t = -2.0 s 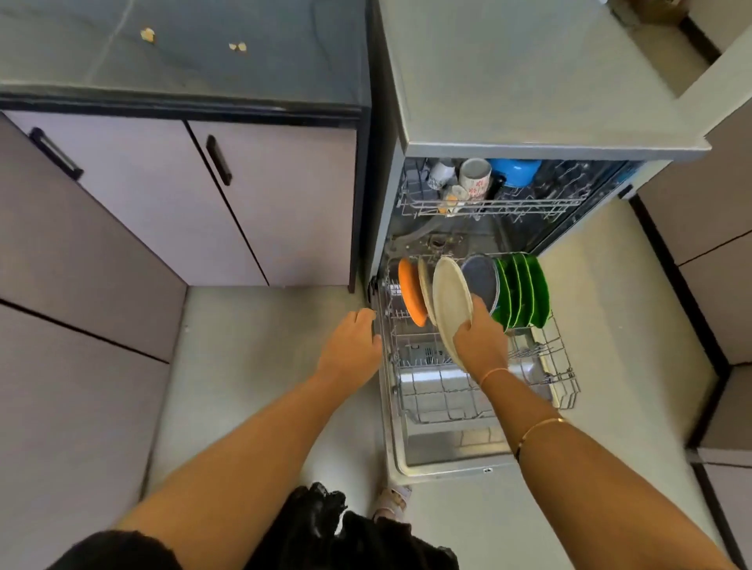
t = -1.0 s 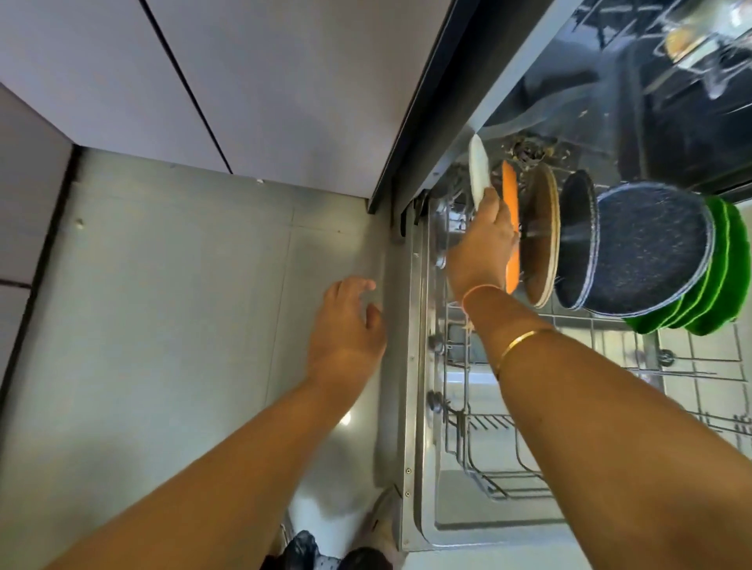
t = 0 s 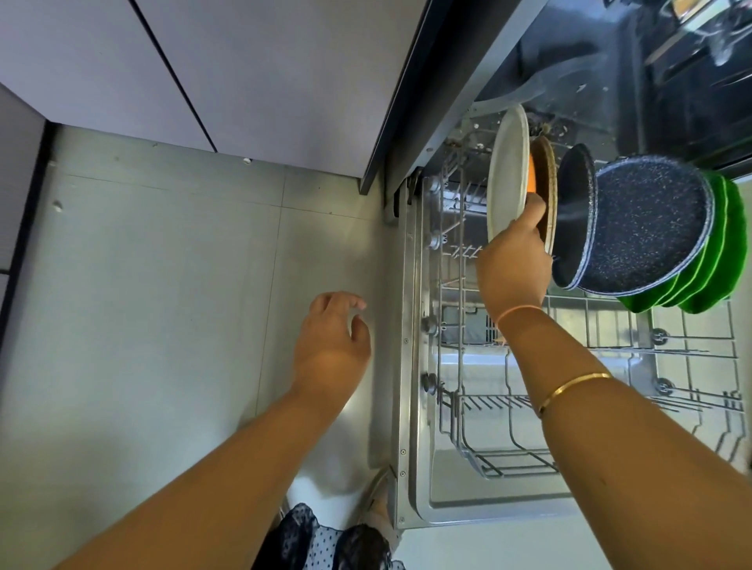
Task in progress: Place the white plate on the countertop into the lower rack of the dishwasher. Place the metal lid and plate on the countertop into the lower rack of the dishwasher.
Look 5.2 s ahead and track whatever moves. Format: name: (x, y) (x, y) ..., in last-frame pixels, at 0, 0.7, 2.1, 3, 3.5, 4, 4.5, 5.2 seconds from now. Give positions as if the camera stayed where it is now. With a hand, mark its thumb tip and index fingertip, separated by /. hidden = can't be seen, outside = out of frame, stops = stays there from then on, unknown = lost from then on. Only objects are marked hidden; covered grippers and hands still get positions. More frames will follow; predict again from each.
white plate: (508, 174) (480, 197) hidden hidden hidden hidden hidden hidden
right hand: (505, 240)/(534, 198) (460, 249)/(487, 232) unknown

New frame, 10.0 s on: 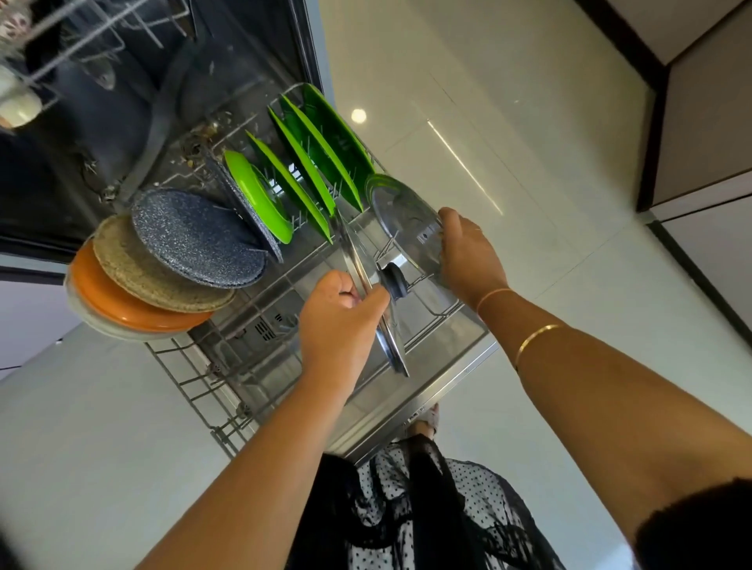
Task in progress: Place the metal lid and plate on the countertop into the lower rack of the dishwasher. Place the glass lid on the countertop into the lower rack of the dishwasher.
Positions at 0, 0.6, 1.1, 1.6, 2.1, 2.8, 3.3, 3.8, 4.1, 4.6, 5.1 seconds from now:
glass lid with black knob: (371, 291) (369, 283) (394, 254) (401, 261) (397, 257) (400, 268) stops
left hand: (388, 288)/(365, 297) (377, 284)/(354, 292) (416, 257)/(395, 259) (437, 253)/(421, 259) (408, 277)/(391, 264) outside unknown
right hand: (444, 248)/(438, 215) (442, 243)/(469, 192) (476, 323)/(474, 286) (467, 312)/(464, 276) (432, 319)/(430, 267) outside unknown

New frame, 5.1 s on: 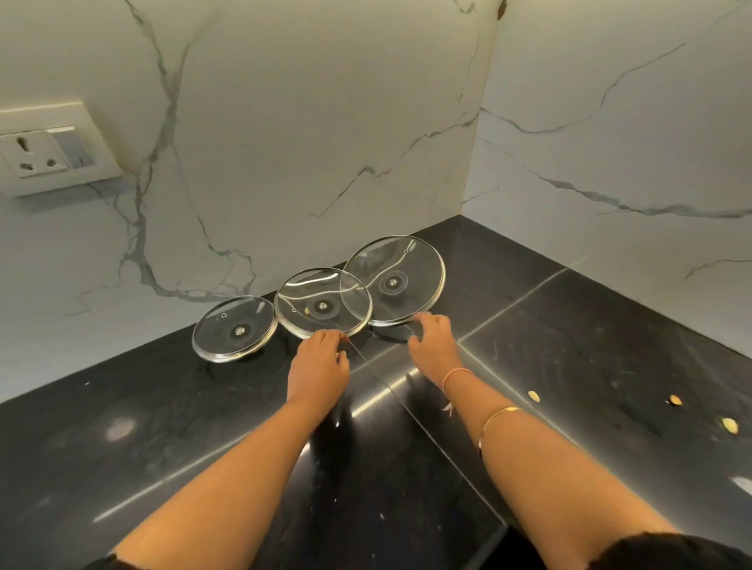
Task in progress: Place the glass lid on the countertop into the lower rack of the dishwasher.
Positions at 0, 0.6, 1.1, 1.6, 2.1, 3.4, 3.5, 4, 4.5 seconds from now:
large glass lid with black knob: (394, 281) (394, 279) (401, 284) (425, 324) (456, 436) hidden hidden hidden hidden
glass lid with black knob: (323, 306) (323, 306) (325, 303) (362, 325) (359, 415) hidden hidden hidden hidden
left hand: (342, 350)/(343, 335) (346, 338)/(336, 305) (338, 330)/(342, 301) (378, 340)/(377, 339) (367, 388)/(371, 396) unknown
right hand: (415, 337)/(413, 318) (409, 291)/(422, 296) (419, 305)/(423, 304) (439, 349)/(450, 333) (489, 472)/(501, 435) unknown

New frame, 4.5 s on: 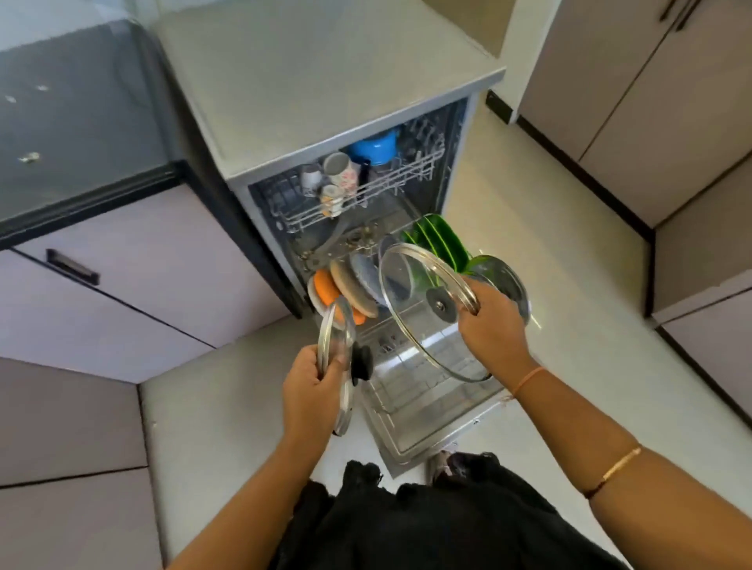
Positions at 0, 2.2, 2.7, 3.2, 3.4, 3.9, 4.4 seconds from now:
large glass lid with black knob: (437, 311) (469, 294) (469, 293) (468, 291) (468, 291) (468, 293) (480, 298)
glass lid with black knob: (338, 364) (426, 322) (426, 320) (426, 318) (426, 318) (426, 320) (434, 318)
left hand: (338, 349)/(340, 357) (428, 332)/(429, 330) unknown
right hand: (464, 296)/(449, 283) (472, 283)/(475, 279) unknown

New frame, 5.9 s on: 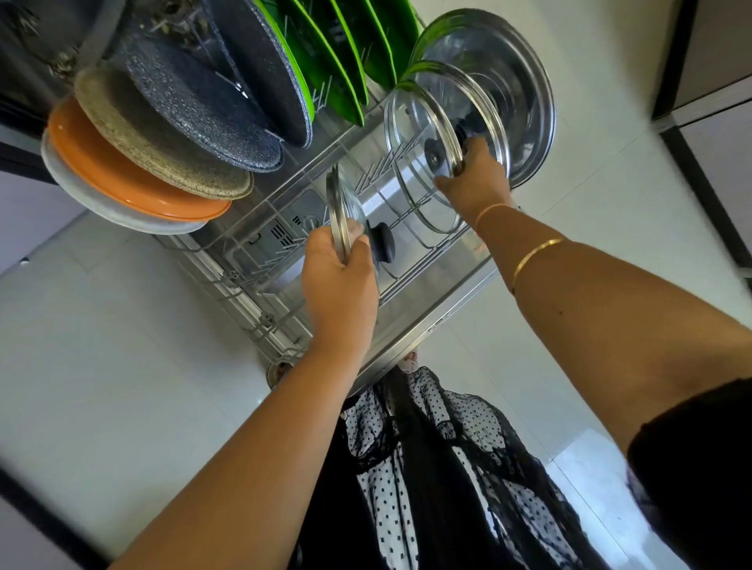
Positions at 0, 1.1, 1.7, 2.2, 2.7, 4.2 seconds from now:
glass lid with black knob: (349, 230) (416, 150) (416, 155) (388, 159) (385, 160) hidden
left hand: (364, 237)/(362, 230) (443, 163)/(424, 147) (357, 231)/(357, 219) (347, 234)/(348, 223) (337, 245)/(338, 234) unknown
right hand: (439, 177)/(462, 151) (437, 202)/(438, 184) (433, 197)/(438, 176) (407, 189)/(410, 184) (394, 210)/(411, 217) unknown

